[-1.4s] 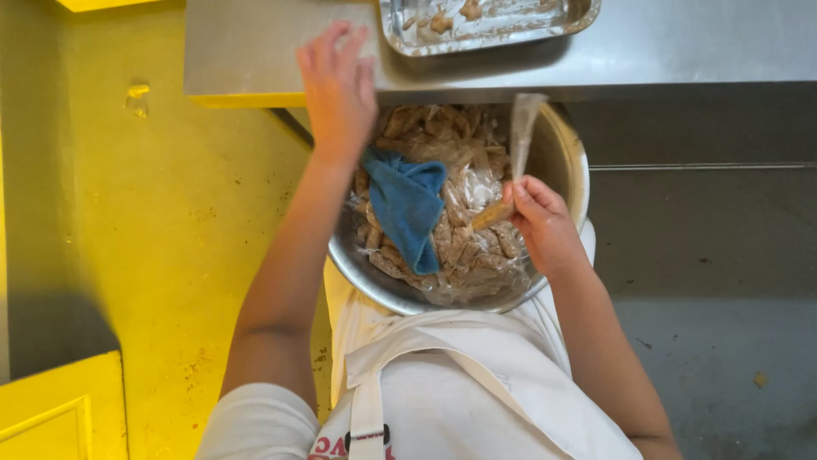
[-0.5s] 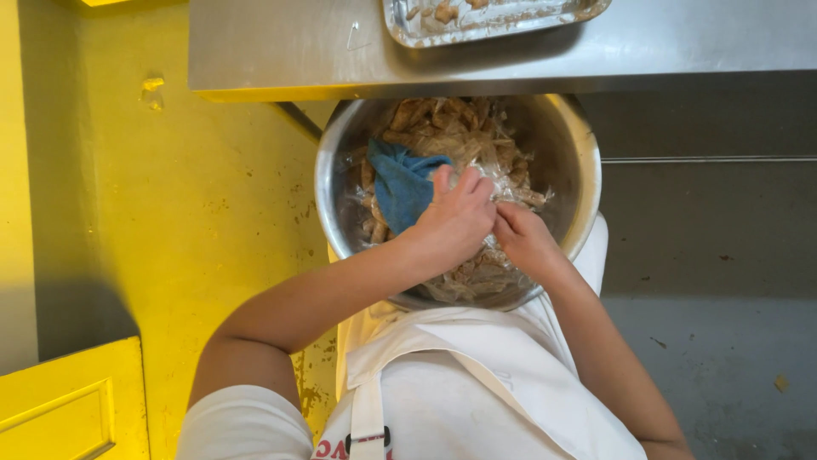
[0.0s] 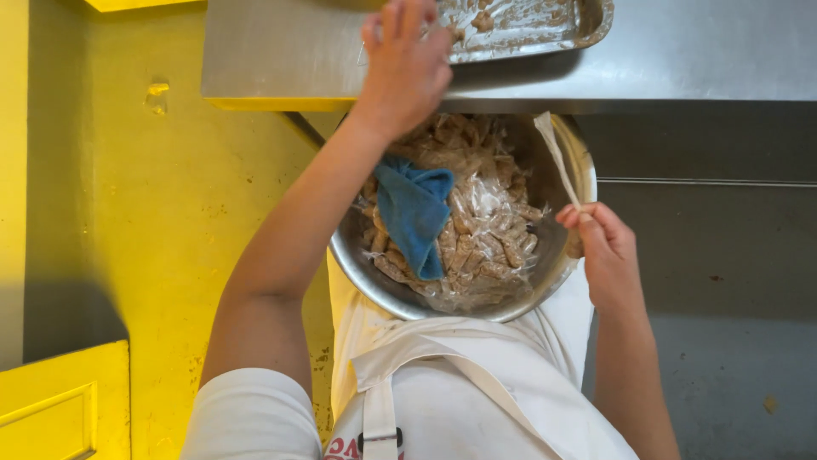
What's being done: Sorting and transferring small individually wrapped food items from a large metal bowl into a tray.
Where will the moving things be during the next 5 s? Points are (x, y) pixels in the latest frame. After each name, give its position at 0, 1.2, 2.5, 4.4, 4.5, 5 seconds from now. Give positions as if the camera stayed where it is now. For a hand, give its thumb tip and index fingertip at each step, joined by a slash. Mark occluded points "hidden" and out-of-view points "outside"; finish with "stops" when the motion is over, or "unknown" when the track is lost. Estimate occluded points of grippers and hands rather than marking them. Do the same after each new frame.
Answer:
blue cloth: (414, 211) (414, 211) (414, 211) (440, 237) stops
plastic-wrapped brown food roll: (577, 238) (504, 228) (489, 243) hidden hidden hidden
left hand: (437, 60)/(441, 56) (492, 223)/(493, 203) (475, 238)/(481, 236) unknown
right hand: (583, 218)/(568, 229) (502, 228)/(500, 222) (480, 245)/(477, 244) (491, 259)/(481, 218) (495, 257)/(483, 218) (487, 255)/(478, 228)

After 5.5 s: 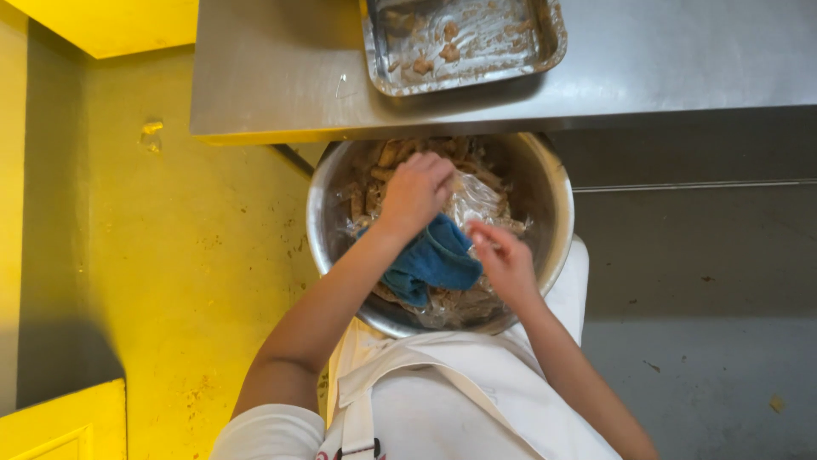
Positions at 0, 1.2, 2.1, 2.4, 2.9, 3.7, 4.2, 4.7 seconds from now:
plastic-wrapped brown food roll: (449, 189) (454, 255) (466, 237) (495, 221) (477, 230) (486, 244) (516, 249) (492, 225)
left hand: (447, 187)/(447, 185) (459, 212)/(471, 229) (392, 142)/(385, 132) (353, 137)/(349, 118) (482, 211)/(473, 213) (489, 216)/(513, 205) (465, 198)/(464, 191) (462, 224)/(455, 192)
right hand: (473, 241)/(468, 231) (456, 241)/(440, 234) (466, 234)/(458, 245) (496, 216)/(486, 215) (498, 202)/(492, 198) (488, 206)/(478, 213) (509, 234)/(499, 245) (484, 222)/(487, 228)

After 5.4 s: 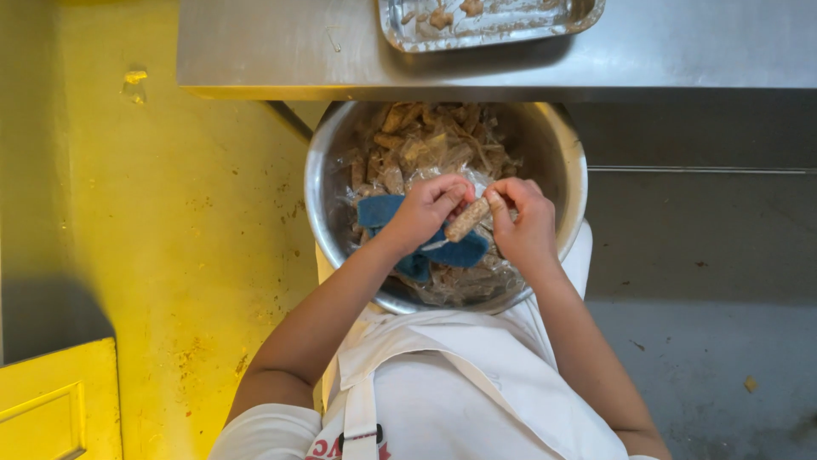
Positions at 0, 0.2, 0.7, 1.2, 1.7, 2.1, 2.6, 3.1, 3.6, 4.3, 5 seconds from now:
blue cloth: (424, 240) (424, 240) (424, 240) (424, 240) (424, 240) (424, 240) (424, 240) (424, 240) (424, 240) (419, 217) (413, 218)
plastic-wrapped brown food roll: (467, 218) (463, 222) (488, 207) (503, 185) (499, 191) (494, 201) (495, 214) (484, 226) (492, 234) (454, 225) hidden
left hand: (466, 188)/(471, 197) (468, 173)/(467, 174) (356, 95)/(346, 61) (481, 161)/(506, 156) (366, 40)/(371, 24) (477, 182)/(483, 177) (477, 217)/(478, 215) (470, 222)/(474, 217) (471, 168)/(472, 164) (453, 215)/(456, 219) unknown
right hand: (486, 197)/(484, 201) (475, 214)/(478, 214) (515, 193)/(511, 192) (528, 176)/(524, 178) (526, 186)/(524, 188) (509, 201)/(508, 194) (489, 214)/(494, 202) (474, 225)/(477, 224) (496, 208)/(488, 210) (462, 237)/(455, 242) (488, 169)/(487, 159)

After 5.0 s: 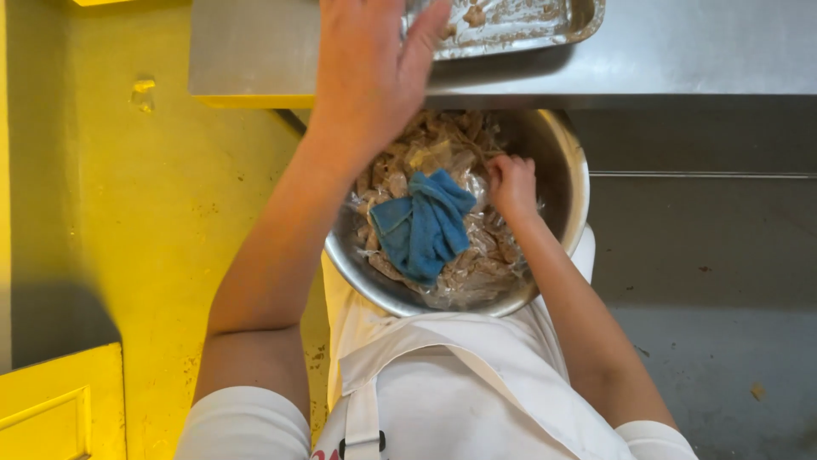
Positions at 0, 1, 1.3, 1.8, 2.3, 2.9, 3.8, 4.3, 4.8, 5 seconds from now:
plastic-wrapped brown food roll: hidden (483, 229) (506, 224) (517, 229) (567, 235) (470, 173) (506, 186) (497, 177) (500, 209) (501, 205)
right hand: (492, 174)/(491, 164) (495, 205)/(477, 208) (498, 200)/(488, 214) (517, 225)/(514, 238) (560, 230)/(544, 239) (500, 158)/(496, 158) (536, 178)/(532, 180) (514, 171)/(510, 171) (521, 207)/(517, 204) (508, 205)/(505, 203)

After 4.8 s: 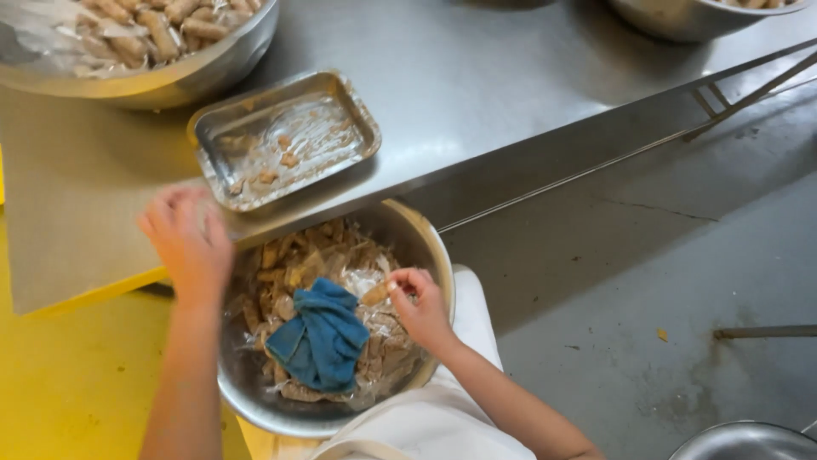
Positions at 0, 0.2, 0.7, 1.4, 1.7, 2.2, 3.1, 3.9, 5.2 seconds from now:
blue cloth: (319, 335) (319, 335) (319, 335) (319, 335) (319, 335) (326, 333) (340, 348) (319, 338) (319, 338)
plastic-wrapped brown food roll: (377, 293) (373, 291) (387, 304) (375, 331) (369, 329) (376, 308) hidden hidden hidden
left hand: (219, 213)/(219, 200) (362, 297)/(366, 279) (371, 312)/(371, 315) (355, 331)/(357, 333) (354, 330)/(358, 331) (342, 325)/(337, 318) (354, 315)/(352, 298) (389, 260)/(389, 247) (411, 337)/(434, 330)
right hand: (392, 284)/(388, 283) (381, 286)/(379, 286) (381, 305)/(375, 298) (364, 327)/(360, 330) (366, 334)/(353, 339) (382, 311)/(371, 315) (389, 325)/(381, 328) (398, 331)/(388, 327) (395, 267)/(383, 280)

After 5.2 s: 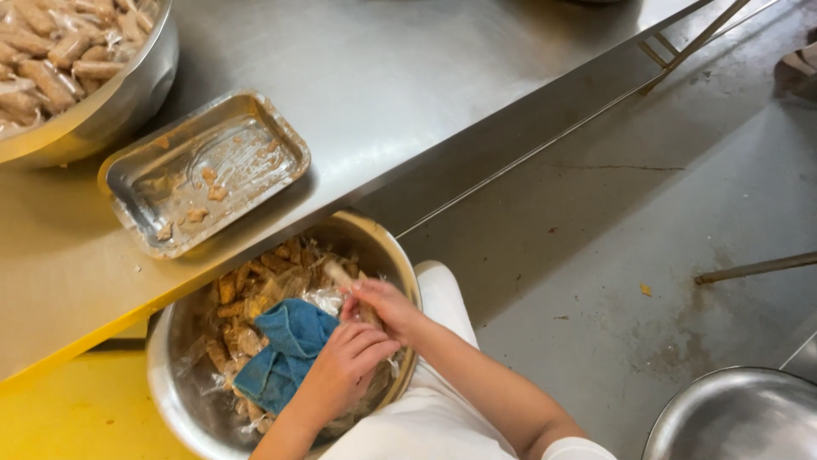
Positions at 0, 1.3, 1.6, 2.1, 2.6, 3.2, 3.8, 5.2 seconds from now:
plastic-wrapped brown food roll: (366, 309) (319, 343) (318, 340) (308, 331) (334, 323) (327, 295) (327, 310) (406, 286)
left hand: (377, 353)/(399, 342) (248, 320)/(255, 301) (272, 310)/(281, 298) (285, 313)/(299, 318) (157, 274)/(128, 246) (271, 303)/(276, 295) (175, 268)/(187, 258) (321, 281)/(310, 274)
right hand: (355, 281)/(345, 297) (316, 312)/(314, 329) (312, 326)/(306, 338) (316, 317)/(302, 312) (332, 322)/(327, 331) (342, 269)/(336, 266) (334, 286)/(328, 287) (395, 284)/(397, 295)

